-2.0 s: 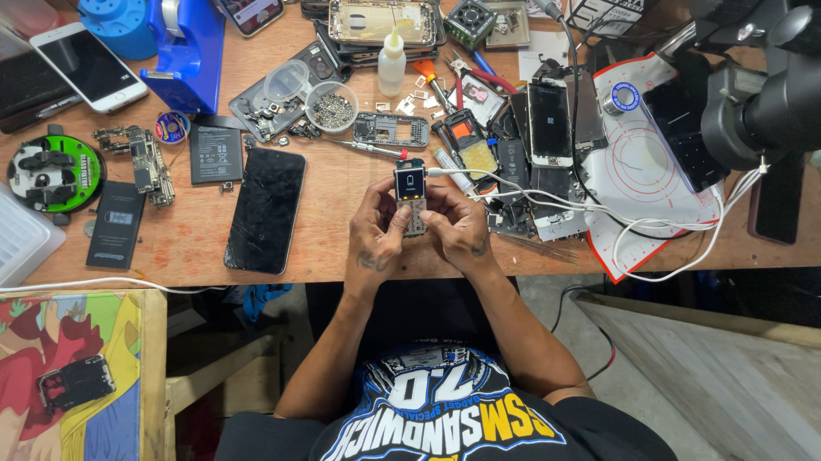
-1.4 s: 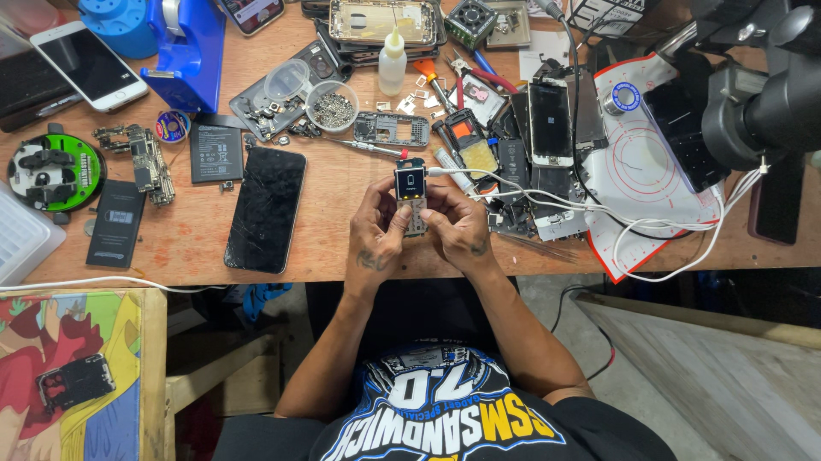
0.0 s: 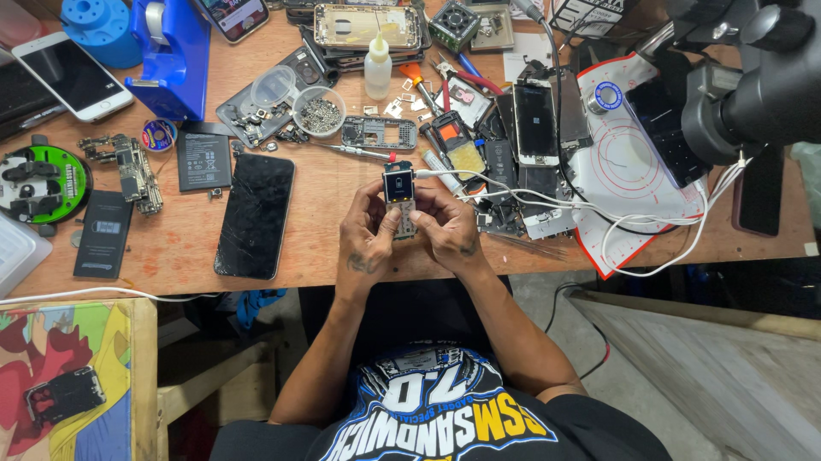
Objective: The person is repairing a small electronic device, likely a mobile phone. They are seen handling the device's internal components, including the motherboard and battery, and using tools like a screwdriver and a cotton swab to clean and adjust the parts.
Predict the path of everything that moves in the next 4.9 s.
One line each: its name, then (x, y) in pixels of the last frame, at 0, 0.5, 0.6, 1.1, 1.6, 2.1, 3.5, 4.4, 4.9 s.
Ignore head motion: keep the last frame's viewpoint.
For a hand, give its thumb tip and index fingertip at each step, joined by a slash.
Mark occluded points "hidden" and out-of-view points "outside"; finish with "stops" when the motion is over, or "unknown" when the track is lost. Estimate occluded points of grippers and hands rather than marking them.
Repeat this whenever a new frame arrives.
right hand: (414, 214)/(407, 191) (413, 214)/(405, 192) (413, 213)/(406, 192) (414, 213)/(406, 191) (414, 213)/(407, 192) (414, 215)/(407, 192) (418, 204)/(421, 183) (415, 186)/(415, 169) (412, 189)/(419, 175)

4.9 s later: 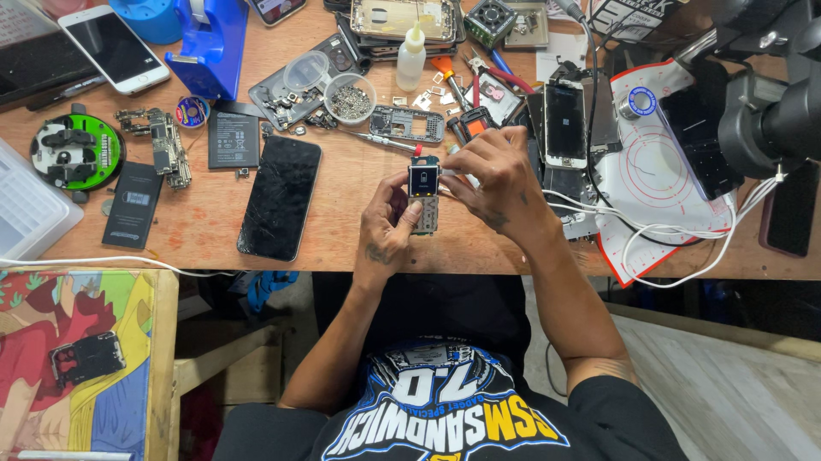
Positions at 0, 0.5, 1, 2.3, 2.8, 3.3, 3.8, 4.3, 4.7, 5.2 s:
phone motherboard with small screen: (423, 196) (423, 197) (424, 198) (421, 192) (409, 199) (397, 202) (397, 206) (388, 214) (405, 224) (412, 222)
white charging cable: (552, 199) (552, 199) (552, 199) (531, 201) stops
left hand: (419, 203)/(418, 175) (420, 204)/(418, 177) (420, 204)/(419, 179) (420, 206)/(408, 173) (421, 214)/(409, 168) (400, 223)/(408, 174) (396, 218)/(411, 187) (372, 210)/(399, 183) (390, 222)/(419, 206) (396, 216)/(426, 205)
right hand: (438, 182)/(446, 168) (440, 183)/(447, 173) (440, 183)/(444, 175) (428, 214)/(427, 199) (414, 219)/(425, 207) (407, 244)/(421, 217) (430, 228)/(437, 201) (422, 232)/(433, 211) (425, 203)/(418, 200) (422, 197)/(421, 202)

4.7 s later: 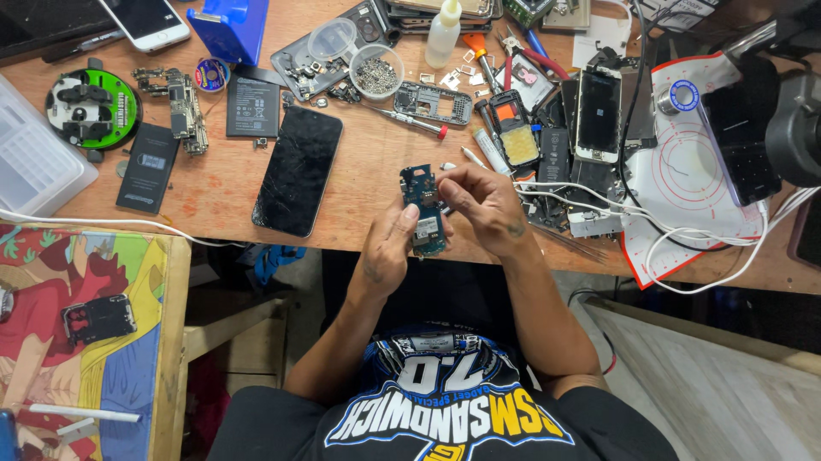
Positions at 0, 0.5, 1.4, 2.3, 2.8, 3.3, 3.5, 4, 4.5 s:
phone motherboard with small screen: (422, 209) (429, 207) (433, 206) (438, 214) (428, 217) (415, 216) (414, 214) (426, 184) (409, 182)
left hand: (408, 205)/(438, 192) (415, 200)/(445, 190) (416, 197)/(447, 184) (419, 206)/(433, 163) (409, 202)/(433, 174) (392, 194)/(422, 175) (394, 193)/(422, 177) (380, 190)/(400, 180) (401, 199)/(381, 161)
right hand: (444, 189)/(437, 185) (441, 182)/(439, 188) (445, 180)/(445, 188) (453, 187)/(453, 195) (446, 197)/(448, 168) (441, 205)/(446, 170) (437, 204)/(442, 177) (468, 176)/(465, 160) (454, 185)/(452, 160)

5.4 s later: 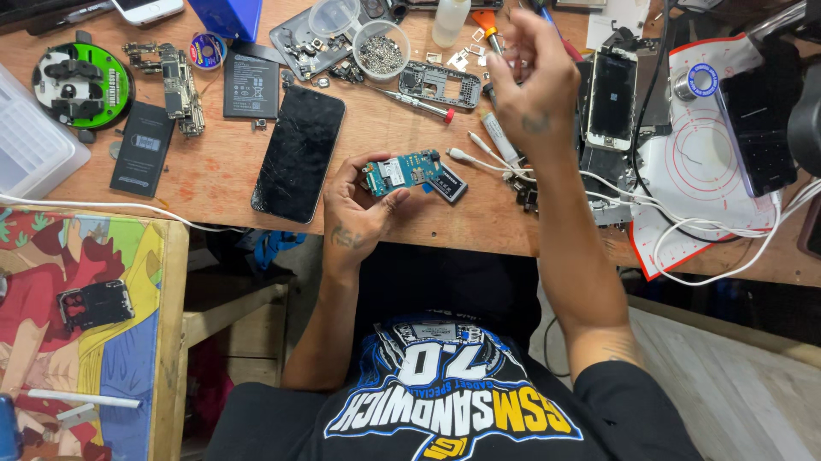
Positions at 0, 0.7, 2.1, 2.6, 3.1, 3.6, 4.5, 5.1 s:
phone motherboard with small screen: (403, 172) (399, 169) (396, 165) (394, 164) (395, 165) (401, 168) (397, 158) (385, 161)
small plastic squeeze bottle: (450, 19) (487, 20) (492, 158) (515, 124) (519, 104) (471, 27) (454, 20) (443, 29)
left hand: (408, 191)/(390, 155) (405, 188)/(387, 151) (401, 186)/(380, 151) (390, 176)/(379, 145) (391, 176)/(380, 146) (403, 185)/(386, 148) (403, 175)/(385, 139) (395, 175)/(373, 142)
right hand: (489, 59)/(508, 24) (476, 32)/(498, 9) (499, 176)/(491, 137) (500, 145)/(519, 102) (502, 120)/(525, 84) (455, 41)/(479, 10) (431, 41)/(460, 2) (425, 113)/(437, 104)

